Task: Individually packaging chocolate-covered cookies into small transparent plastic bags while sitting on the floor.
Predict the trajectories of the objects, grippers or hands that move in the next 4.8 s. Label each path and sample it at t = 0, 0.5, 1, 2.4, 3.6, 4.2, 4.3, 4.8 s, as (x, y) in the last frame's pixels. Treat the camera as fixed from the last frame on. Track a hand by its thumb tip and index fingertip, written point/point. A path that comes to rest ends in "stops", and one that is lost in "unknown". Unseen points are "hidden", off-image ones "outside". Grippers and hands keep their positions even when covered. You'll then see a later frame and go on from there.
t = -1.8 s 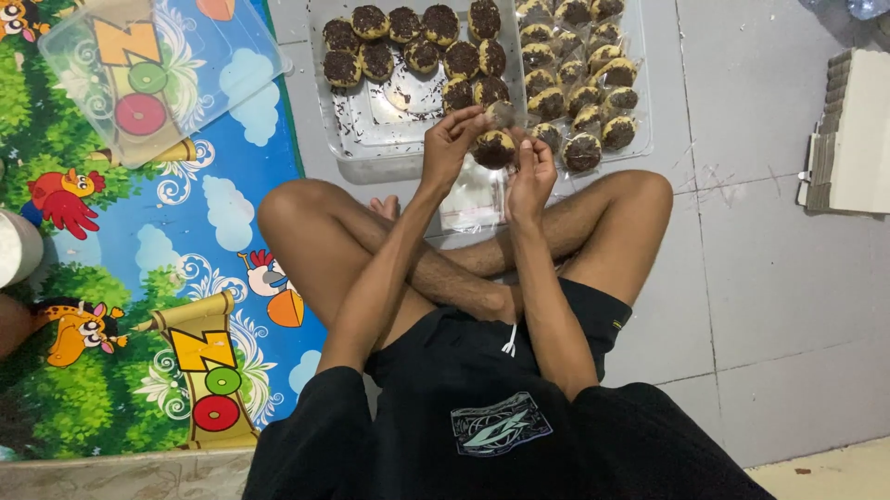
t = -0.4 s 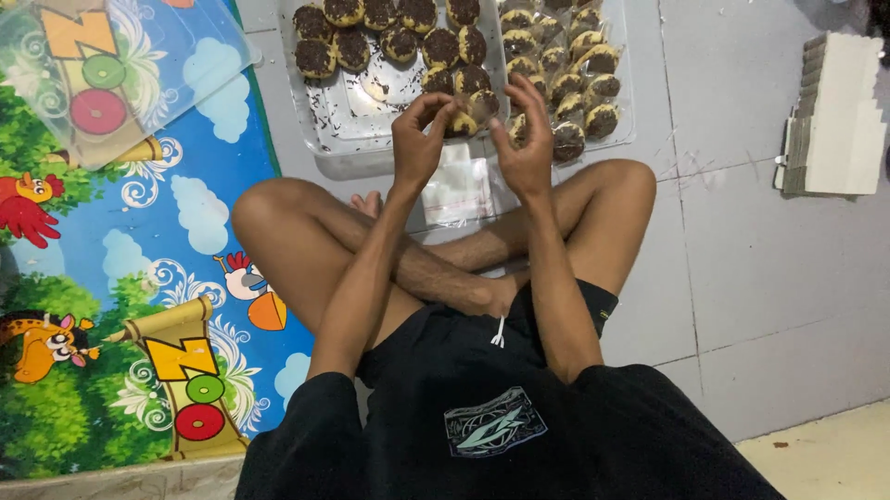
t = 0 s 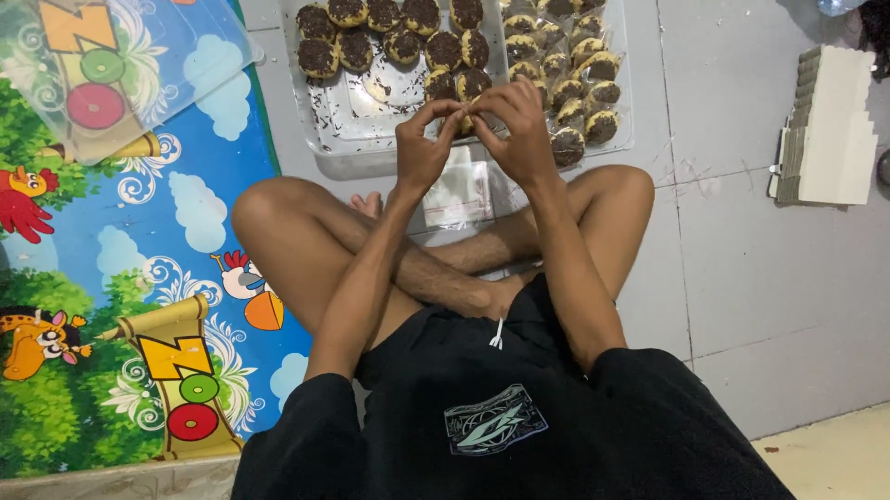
chocolate-topped cookie in clear bag: (464, 122) (464, 125) (463, 129) (463, 124) (462, 129) (444, 117) (437, 120) (431, 114)
thin adhesive backing strip: hidden hidden hidden hidden hidden (518, 122) (547, 137) hidden
left hand: (463, 115)/(464, 106) (462, 118)/(462, 106) (465, 122)/(462, 110) (457, 118)/(460, 108) (463, 121)/(462, 111) (429, 100)/(430, 99) (421, 95)/(421, 91) (420, 92)/(420, 87)
right hand: (469, 118)/(471, 108) (467, 121)/(468, 103) (462, 121)/(469, 109) (466, 122)/(462, 109) (467, 120)/(470, 115) (556, 128)/(554, 133) (574, 133)/(570, 137) (520, 176)/(520, 179)

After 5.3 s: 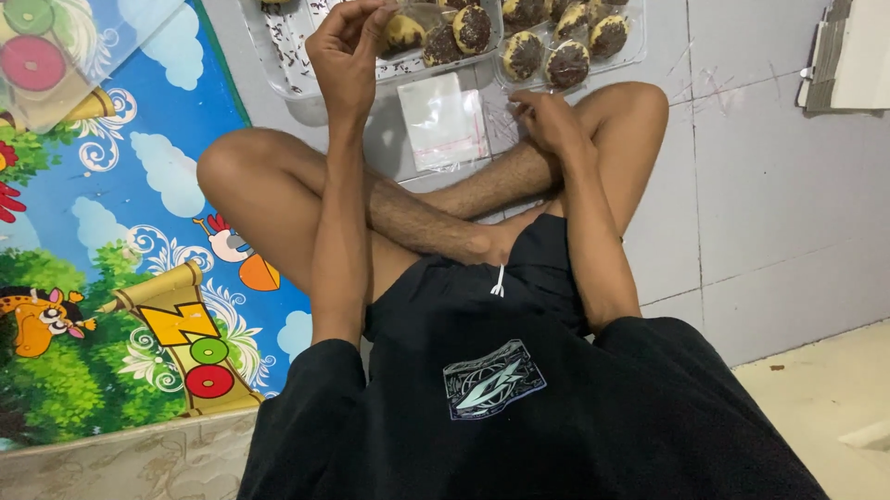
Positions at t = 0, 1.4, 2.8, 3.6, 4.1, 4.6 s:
chocolate-topped cookie in clear bag: (399, 35) (410, 36) (411, 35) (412, 37) (439, 59) (456, 71)
left hand: (385, 11)/(386, 5) (395, 16)/(396, 6) (398, 15)/(398, 3) (394, 14)/(396, 1) (418, 26)/(415, 18) (431, 39)/(427, 26)
right hand: (528, 114)/(509, 97) (525, 115)/(508, 84) (524, 103)/(514, 94) (516, 103)/(512, 94) (487, 87)/(487, 65) (483, 61)/(476, 54)

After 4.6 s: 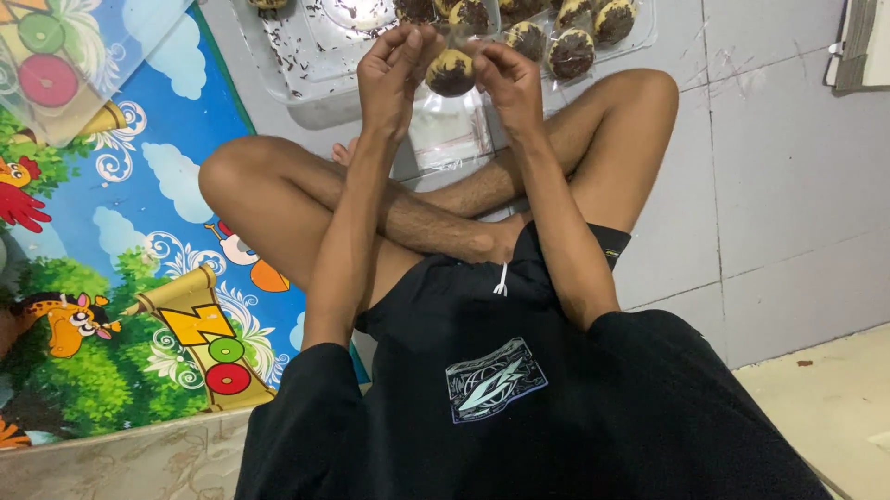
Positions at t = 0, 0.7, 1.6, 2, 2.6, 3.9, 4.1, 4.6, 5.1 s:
chocolate-topped cookie in clear bag: (449, 72) (457, 79) (461, 113) (457, 109) (458, 127) (450, 118) stops
left hand: (422, 41)/(418, 27) (429, 47)/(426, 37) (427, 87)/(428, 87) (434, 102)/(432, 99) (431, 127)/(433, 135) (429, 131)/(419, 118) (427, 134)/(419, 117) (428, 123)/(420, 108) (450, 111)/(435, 105)
right hand: (475, 61)/(469, 53) (481, 60)/(481, 54) (478, 90)/(486, 96) (479, 99)/(485, 100) (480, 109)/(480, 118) (472, 119)/(481, 118) (472, 122)/(478, 119) (474, 128)/(466, 101) (444, 133)/(463, 83)

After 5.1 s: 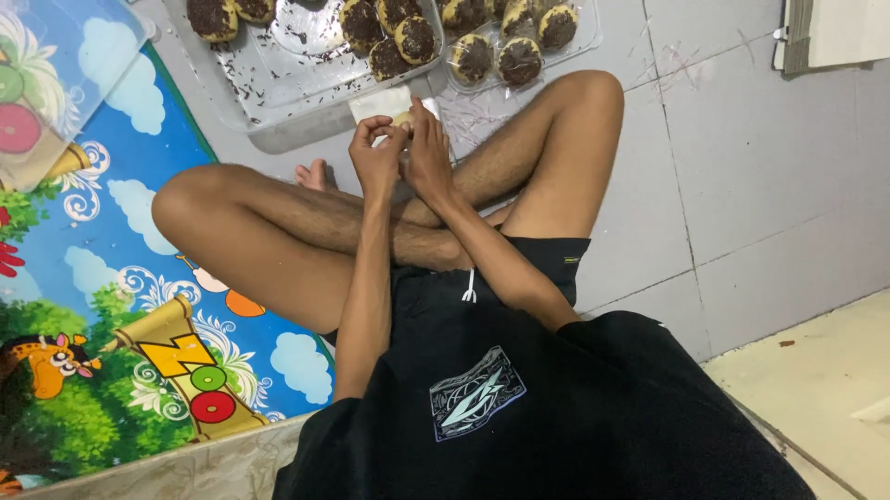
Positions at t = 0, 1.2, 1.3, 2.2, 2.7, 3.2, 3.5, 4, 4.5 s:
chocolate-topped cookie in clear bag: (402, 126) (499, 25) (497, 21) (493, 32) stops
left hand: (404, 124)/(389, 120) (375, 119)/(381, 108) (376, 119)/(383, 110) (362, 134)/(341, 118) (382, 141)/(353, 120) (395, 172)/(381, 130) (390, 152)/(388, 142) (388, 141)/(390, 132) (394, 179)/(385, 150)
right hand: (402, 146)/(413, 96) (477, 32)/outside (476, 29)/outside (418, 160)/(426, 126) (404, 169)/(398, 142) (402, 149)/(397, 145) (402, 151)/(396, 148) (401, 180)/(394, 160) (405, 168)/(405, 160)

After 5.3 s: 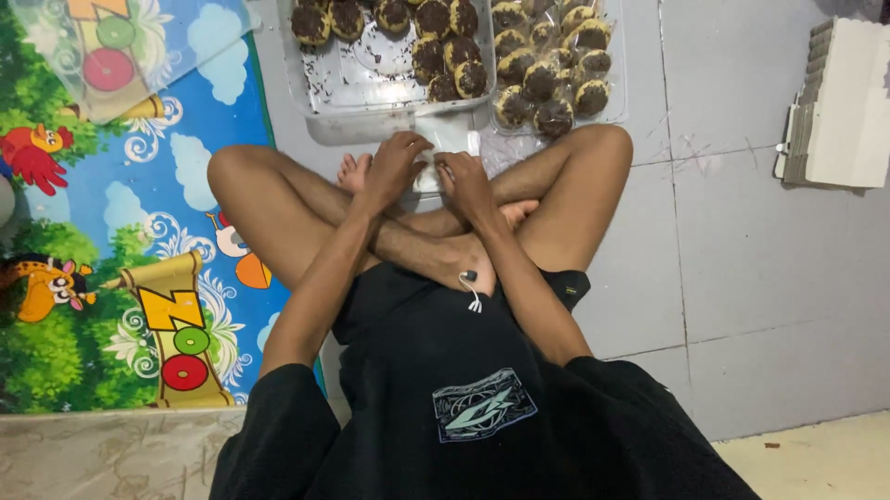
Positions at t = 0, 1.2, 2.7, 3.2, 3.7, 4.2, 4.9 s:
small empty clear plastic bag: hidden (437, 166) (433, 155) (453, 153) (449, 154) (443, 150) (448, 158)
left hand: (427, 162)/(434, 148) (424, 160)/(430, 148) (426, 170)/(436, 157) (417, 165)/(430, 158) (429, 139)/(441, 131) (428, 136)/(423, 125) (444, 148)/(437, 130)
right hand: (439, 168)/(433, 158) (450, 167)/(456, 166) (437, 175)/(442, 166) (490, 139)/(495, 135) (466, 141)/(472, 133) (465, 132)/(474, 118) (460, 146)/(468, 132)

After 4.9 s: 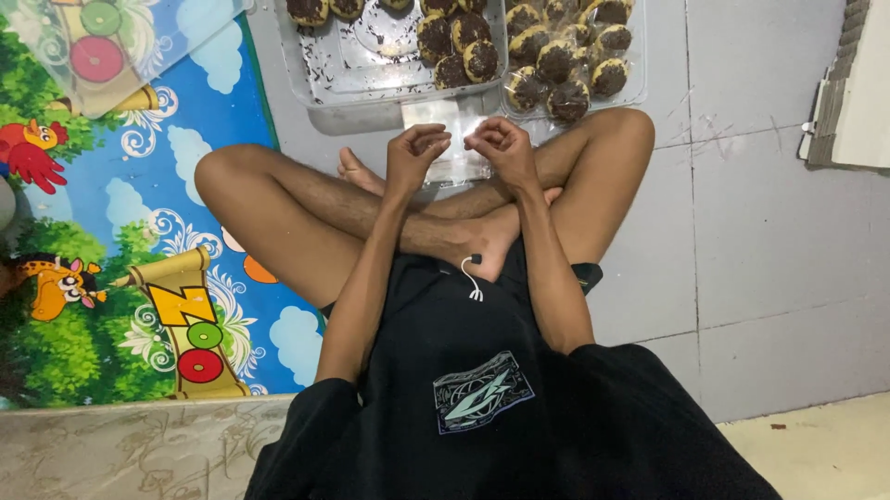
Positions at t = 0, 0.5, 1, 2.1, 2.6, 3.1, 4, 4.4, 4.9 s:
small empty clear plastic bag: (456, 153) (456, 150) (452, 149) (446, 148) (445, 148) (453, 91) (472, 108) (458, 112) (437, 109)
left hand: (452, 142)/(444, 123) (448, 130)/(452, 127) (434, 123)/(455, 121) (423, 114)/(441, 107) (410, 114)/(440, 105) (444, 113)/(424, 25) (442, 75)/(458, 47) (429, 71)/(436, 50) (401, 74)/(415, 69)
right hand: (469, 139)/(476, 124) (469, 140)/(465, 129) (457, 157)/(447, 141) (455, 152)/(441, 142) (474, 141)/(444, 133) (519, 94)/(459, 83) (441, 149)/(439, 85) (419, 167)/(423, 89) (410, 173)/(410, 112)

